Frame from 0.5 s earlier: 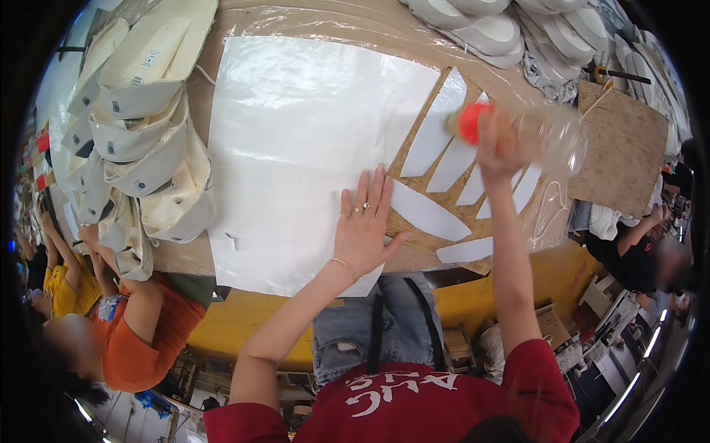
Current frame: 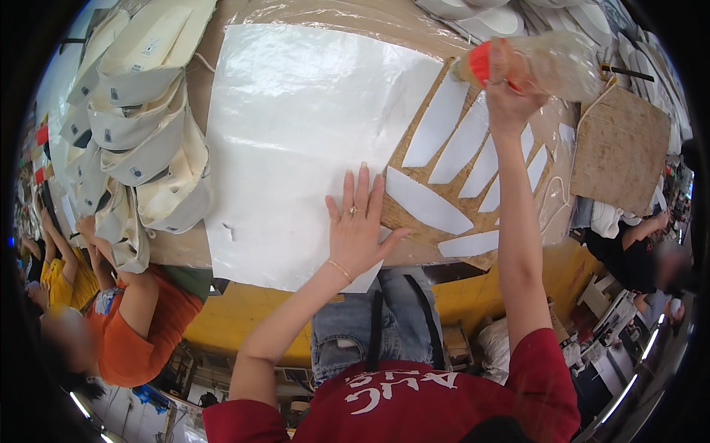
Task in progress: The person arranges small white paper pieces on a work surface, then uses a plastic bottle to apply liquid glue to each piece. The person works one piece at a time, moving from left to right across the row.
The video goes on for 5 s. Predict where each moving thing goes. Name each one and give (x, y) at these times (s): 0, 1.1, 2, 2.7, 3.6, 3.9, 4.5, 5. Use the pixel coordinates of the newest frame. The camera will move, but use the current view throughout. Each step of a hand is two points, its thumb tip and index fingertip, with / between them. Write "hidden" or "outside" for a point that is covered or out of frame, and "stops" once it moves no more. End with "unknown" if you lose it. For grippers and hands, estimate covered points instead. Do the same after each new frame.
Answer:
clear plastic glue bottle with red top: (532, 66) (502, 163) (470, 157) (444, 151) (519, 231) (444, 164) (553, 262) (476, 276)
right hand: (493, 59)/(502, 55) (438, 166)/(454, 141) (429, 179)/(422, 173) (400, 172)/(389, 165) (469, 231)/(476, 223) (408, 181)/(397, 172) (550, 242)/(550, 240) (457, 243)/(473, 237)

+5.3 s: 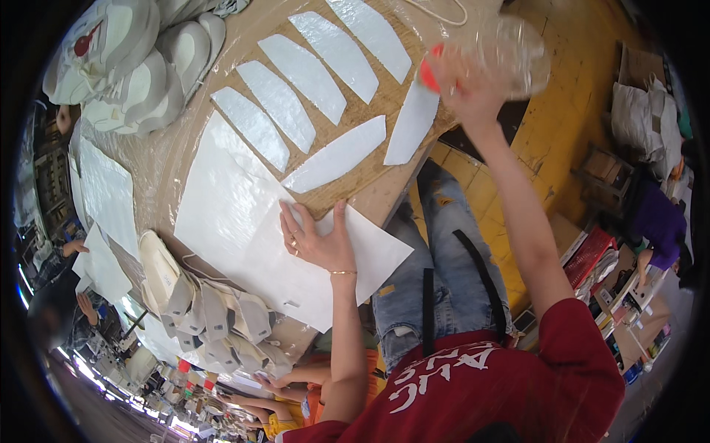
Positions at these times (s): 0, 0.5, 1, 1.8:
clear plastic glue bottle with red top: (490, 62) (490, 20) (440, 176) (466, 103)
left hand: (341, 205)/(299, 202) (337, 200)/(294, 204) (332, 206)/(301, 203) (313, 201)/(301, 187)
right hand: (427, 77)/(430, 66) (445, 31)/(451, 27) (409, 163)/(418, 146) (427, 116)/(428, 107)

